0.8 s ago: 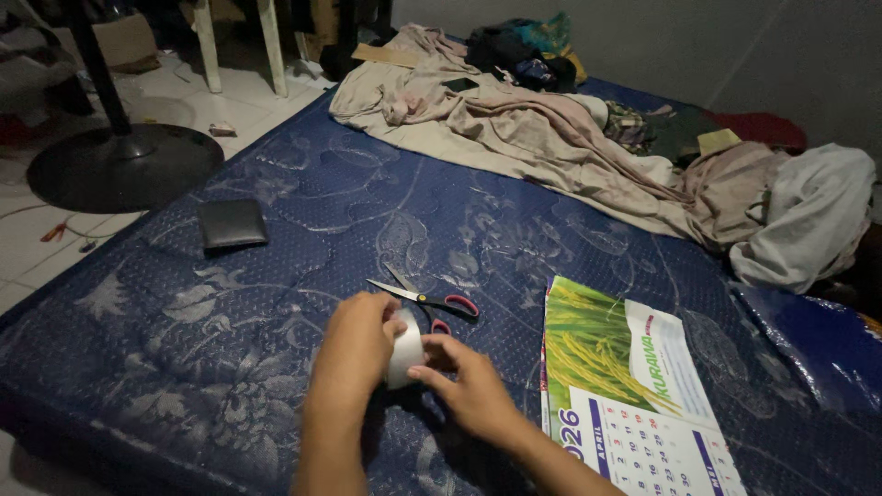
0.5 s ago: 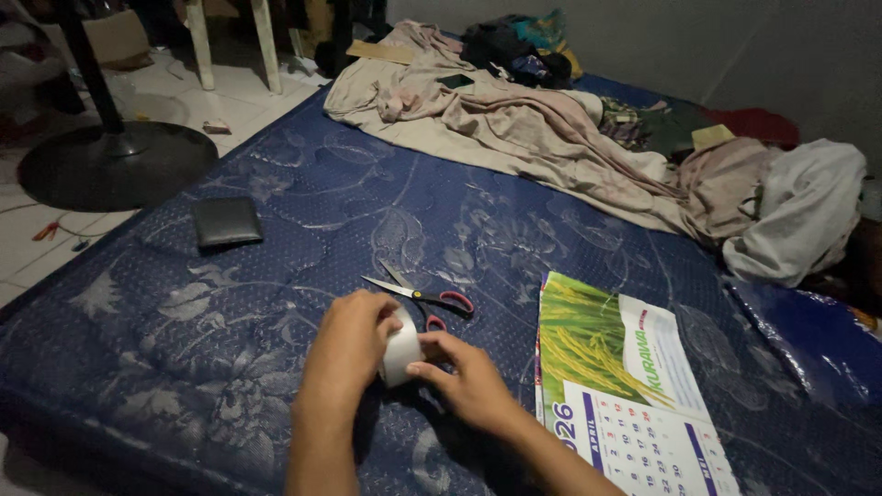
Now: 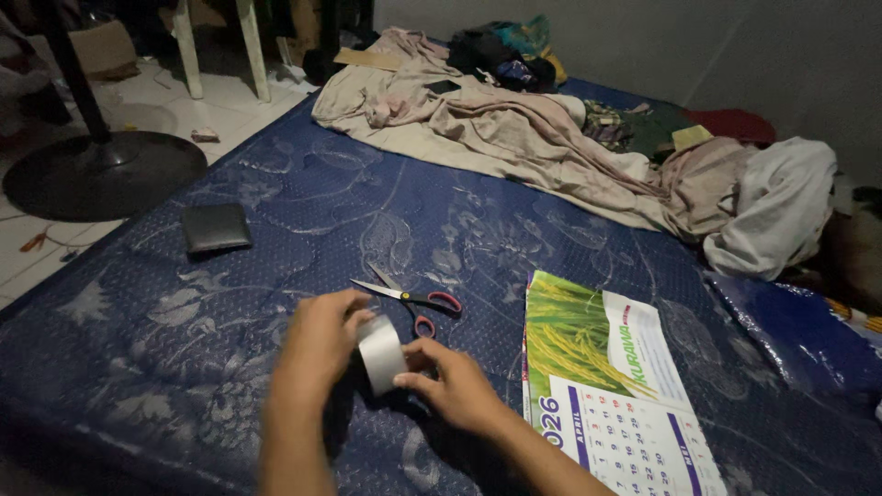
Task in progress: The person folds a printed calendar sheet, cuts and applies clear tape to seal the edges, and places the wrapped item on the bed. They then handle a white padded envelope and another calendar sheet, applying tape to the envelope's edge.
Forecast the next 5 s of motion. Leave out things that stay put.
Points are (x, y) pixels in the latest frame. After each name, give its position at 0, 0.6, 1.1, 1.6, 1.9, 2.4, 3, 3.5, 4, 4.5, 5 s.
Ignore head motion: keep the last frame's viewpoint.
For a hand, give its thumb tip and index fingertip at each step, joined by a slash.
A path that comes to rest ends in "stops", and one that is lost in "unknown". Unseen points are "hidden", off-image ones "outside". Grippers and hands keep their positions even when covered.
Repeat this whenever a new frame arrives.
left hand: (365, 317)/(365, 303) (381, 334)/(376, 307) (376, 311)/(375, 292) (378, 315)/(375, 297) (355, 340)/(372, 312) (356, 336)/(369, 320) (363, 329)/(369, 305) (361, 322)/(364, 310) (379, 324)/(370, 330) (379, 309)/(378, 310) (390, 308)/(390, 307)
right hand: (398, 381)/(401, 360) (404, 388)/(403, 368) (402, 393)/(399, 367) (404, 393)/(400, 371) (406, 393)/(401, 374) (406, 396)/(400, 374) (405, 397)/(404, 377) (405, 398)/(406, 382) (405, 402)/(411, 385) (407, 392)/(419, 380) (408, 391)/(405, 374)

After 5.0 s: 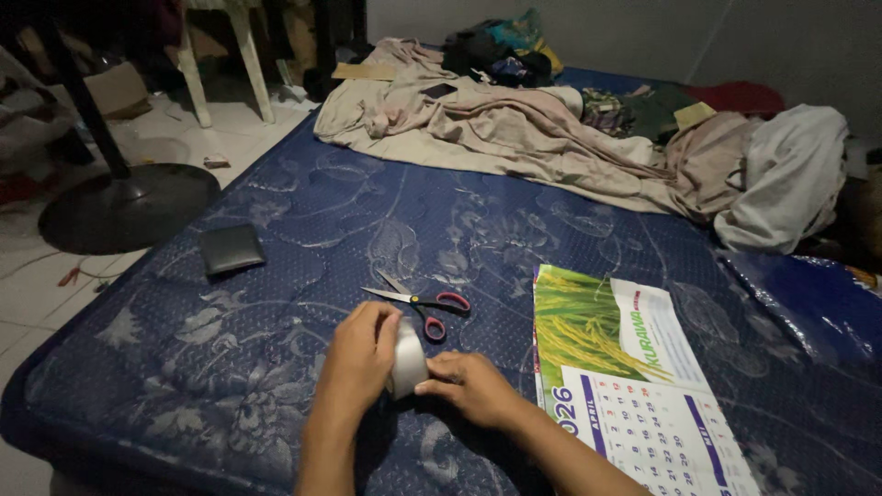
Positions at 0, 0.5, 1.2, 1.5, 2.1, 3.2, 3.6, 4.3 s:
red and black scissors: (422, 302) (422, 302) (422, 302) (422, 302) (422, 302) (422, 302) (422, 302) (462, 289)
left hand: (395, 314)/(395, 313) (401, 315)/(401, 305) (394, 324)/(374, 280) (389, 328)/(375, 329) (391, 324)/(394, 307) (396, 314)/(382, 315) (400, 313)/(385, 313) (405, 307)/(402, 299)
right hand: (421, 393)/(417, 377) (418, 386)/(428, 379) (418, 392)/(421, 371) (421, 393)/(423, 372) (417, 381)/(423, 367) (418, 392)/(436, 376) (440, 395)/(425, 385) (487, 308)/(484, 288)

